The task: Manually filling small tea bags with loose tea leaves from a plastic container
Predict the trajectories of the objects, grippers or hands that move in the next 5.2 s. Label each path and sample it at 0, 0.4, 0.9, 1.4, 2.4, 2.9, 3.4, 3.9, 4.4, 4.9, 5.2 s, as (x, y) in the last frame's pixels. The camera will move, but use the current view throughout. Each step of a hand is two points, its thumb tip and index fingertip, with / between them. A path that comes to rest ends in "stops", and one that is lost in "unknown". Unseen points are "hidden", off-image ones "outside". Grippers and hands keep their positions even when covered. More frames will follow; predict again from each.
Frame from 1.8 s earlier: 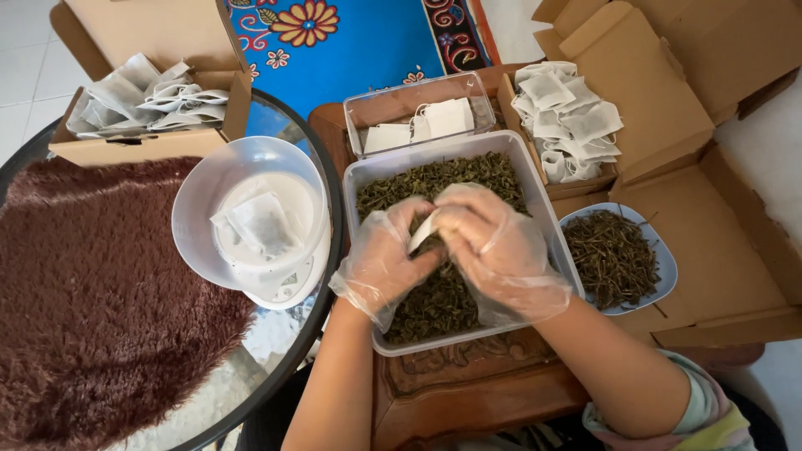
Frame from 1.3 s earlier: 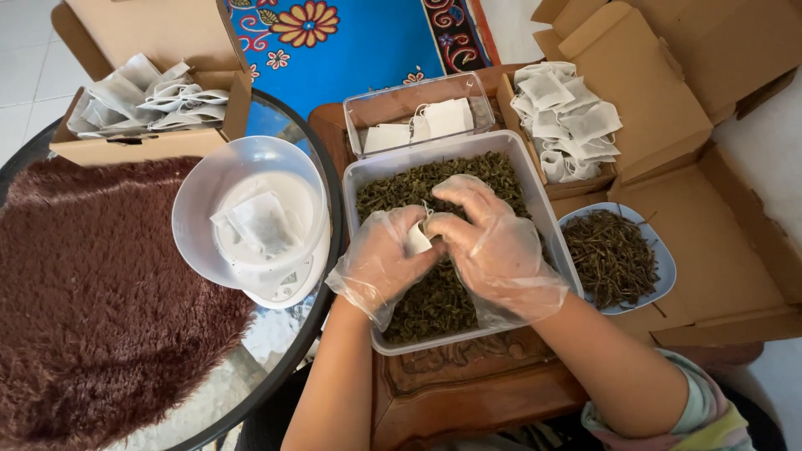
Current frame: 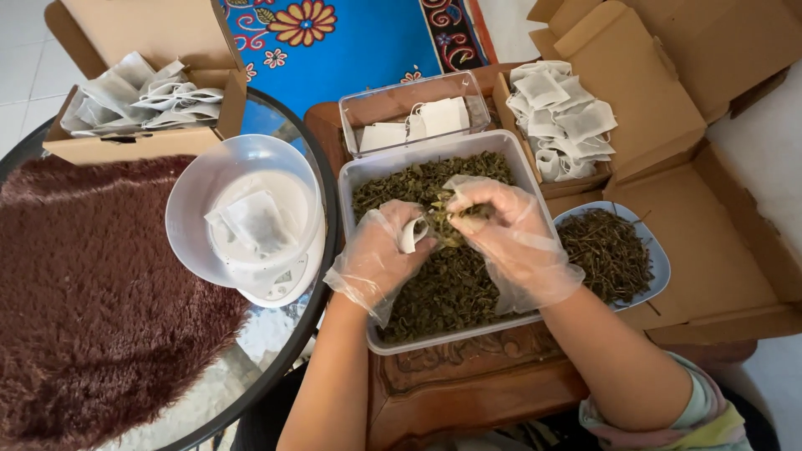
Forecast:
small white drawstring tea bag: (412, 234) (410, 236) (411, 241) (409, 245) (412, 241) (411, 241) (410, 247) (411, 255) (409, 253) (417, 230) (423, 226)
left hand: (433, 240)/(423, 225) (437, 242)/(430, 222) (436, 244)/(426, 216) (430, 245)/(435, 221) (429, 246)/(431, 230) (434, 241)/(427, 228) (435, 251)/(432, 232) (435, 258)/(433, 242) (434, 257)/(434, 248) (439, 235)/(436, 210) (432, 228)/(437, 227)
right hand: (461, 221)/(452, 211) (461, 231)/(451, 203) (434, 238)/(430, 200) (432, 235)/(429, 226) (450, 232)/(427, 222) (441, 231)/(435, 226) (433, 238)/(429, 240) (434, 248)/(427, 252) (419, 261)/(415, 255) (442, 223)/(434, 218) (437, 224)/(428, 215)

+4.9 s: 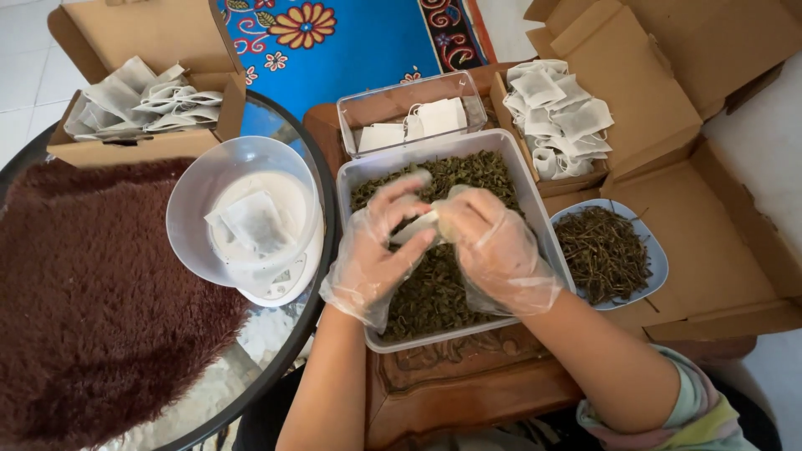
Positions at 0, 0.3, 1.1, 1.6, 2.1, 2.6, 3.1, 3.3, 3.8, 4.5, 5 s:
small white drawstring tea bag: (415, 228) (420, 224) (425, 227) (426, 231) (427, 244) (420, 253) (427, 230) (427, 238) (427, 232) (425, 233) (432, 228)
left hand: (436, 232)/(433, 207) (429, 225)/(434, 224) (425, 221)/(434, 231) (428, 223)/(433, 244) (429, 235)/(436, 250) (417, 226)/(434, 208) (425, 224)/(426, 220) (425, 224)/(425, 222) (419, 216)/(420, 221) (426, 221)/(425, 223) (420, 218)/(415, 217)
right hand: (440, 221)/(432, 216) (434, 222)/(425, 212) (450, 218)/(435, 213) (444, 219)/(432, 213) (436, 234)/(418, 235) (417, 248)/(410, 226) (448, 227)/(432, 221) (445, 229)/(425, 227) (448, 219)/(441, 208) (440, 228)/(430, 217) (455, 218)/(445, 210)

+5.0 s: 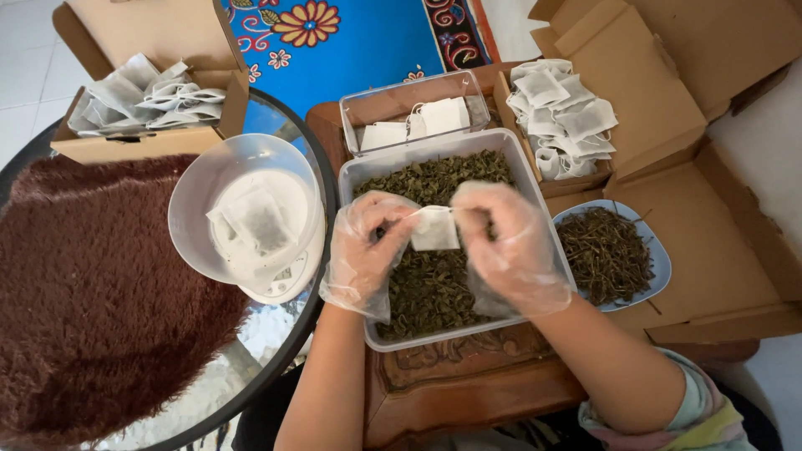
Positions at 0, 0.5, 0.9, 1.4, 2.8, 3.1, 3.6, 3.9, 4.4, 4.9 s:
small white drawstring tea bag: (434, 228) (432, 223) (429, 226) (434, 232) (406, 221) (408, 220) (421, 222) (420, 223) (418, 227) (421, 230)
left hand: (422, 219)/(417, 217) (420, 216)/(417, 211) (429, 219)/(427, 213) (432, 223)/(425, 222) (385, 198)/(394, 203) (390, 198)/(396, 201) (411, 207)/(415, 207) (415, 208)/(419, 208) stops
right hand: (457, 219)/(446, 211) (465, 217)/(456, 212) (455, 227)/(441, 222) (452, 223)/(445, 213) (425, 315)/(412, 279) (440, 290)/(431, 294) (458, 208)/(446, 184) (454, 208)/(445, 170) (445, 227)/(432, 209) (449, 224)/(435, 206)

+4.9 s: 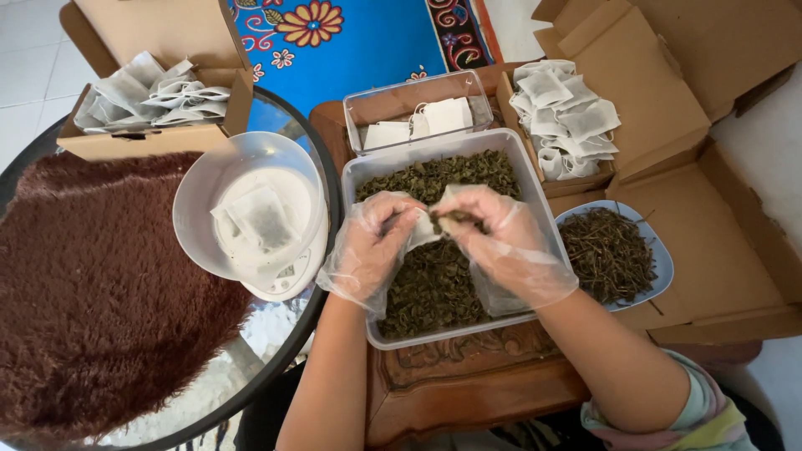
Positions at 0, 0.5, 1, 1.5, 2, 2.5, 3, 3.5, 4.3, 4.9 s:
small white drawstring tea bag: (424, 229) (416, 234) (412, 232) (419, 244) (421, 243) (431, 249) (427, 241) (424, 247) (429, 248) (422, 248)
left hand: (418, 213)/(425, 209) (415, 213)/(420, 217) (412, 210)/(419, 218) (425, 227)/(432, 228) (424, 222)/(426, 225) (428, 228)/(428, 228) (425, 222)/(422, 226) (428, 227)/(426, 230) (434, 235)/(431, 232) (419, 220)/(422, 221)
right hand: (451, 223)/(437, 206) (441, 234)/(424, 217) (435, 244)/(424, 230) (427, 240)/(427, 228) (435, 235)/(430, 220) (443, 223)/(435, 214) (446, 222)/(438, 213) (436, 234)/(428, 221) (442, 238)/(435, 226) (436, 231)/(429, 223)

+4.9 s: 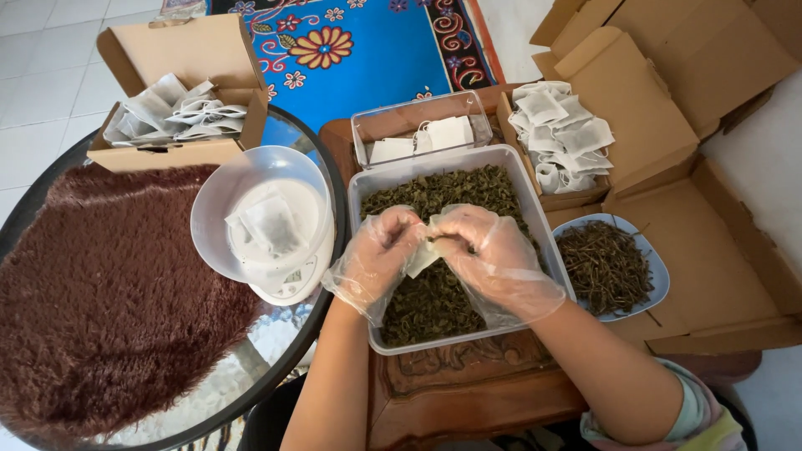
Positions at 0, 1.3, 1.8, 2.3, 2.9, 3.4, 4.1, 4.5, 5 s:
right hand: (436, 238)/(429, 230) (431, 254)/(418, 241) (436, 248)/(426, 243) (428, 250)/(426, 243) (435, 248)/(423, 245) (442, 240)/(426, 236) (433, 243)/(428, 234) (427, 258)/(426, 251) (435, 246)/(432, 241)

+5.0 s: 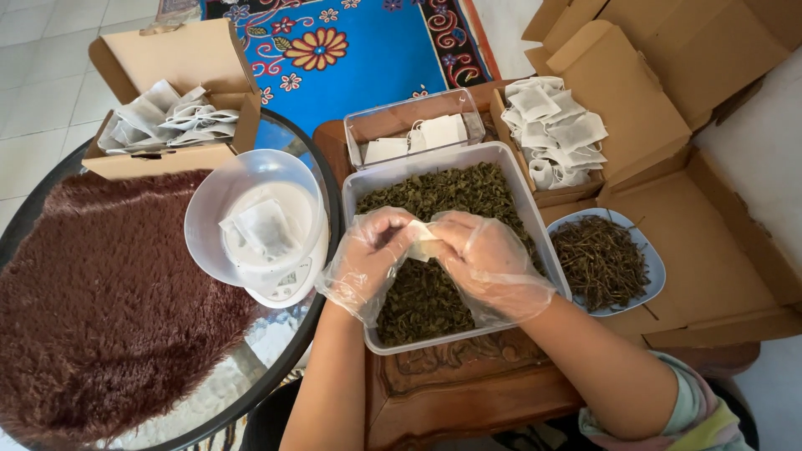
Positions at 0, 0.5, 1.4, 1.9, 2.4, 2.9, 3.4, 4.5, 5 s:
small white drawstring tea bag: (421, 241) (416, 231) (398, 221) (396, 219) (397, 218) (398, 218) (405, 225) (413, 236) (414, 236)
left hand: (417, 231)/(422, 232) (432, 238)/(428, 229) (420, 231)/(406, 211) (420, 227)/(411, 214) (416, 224)/(411, 208) (418, 227)/(413, 198) (424, 237)/(421, 218) (431, 254)/(429, 230) (428, 250)/(428, 225)
right hand: (428, 246)/(426, 240) (429, 237)/(432, 230) (429, 336)/(413, 288) (441, 309)/(432, 296) (432, 291)/(420, 276) (421, 268)/(409, 249) (439, 235)/(435, 217) (431, 245)/(428, 217) (441, 233)/(433, 213)

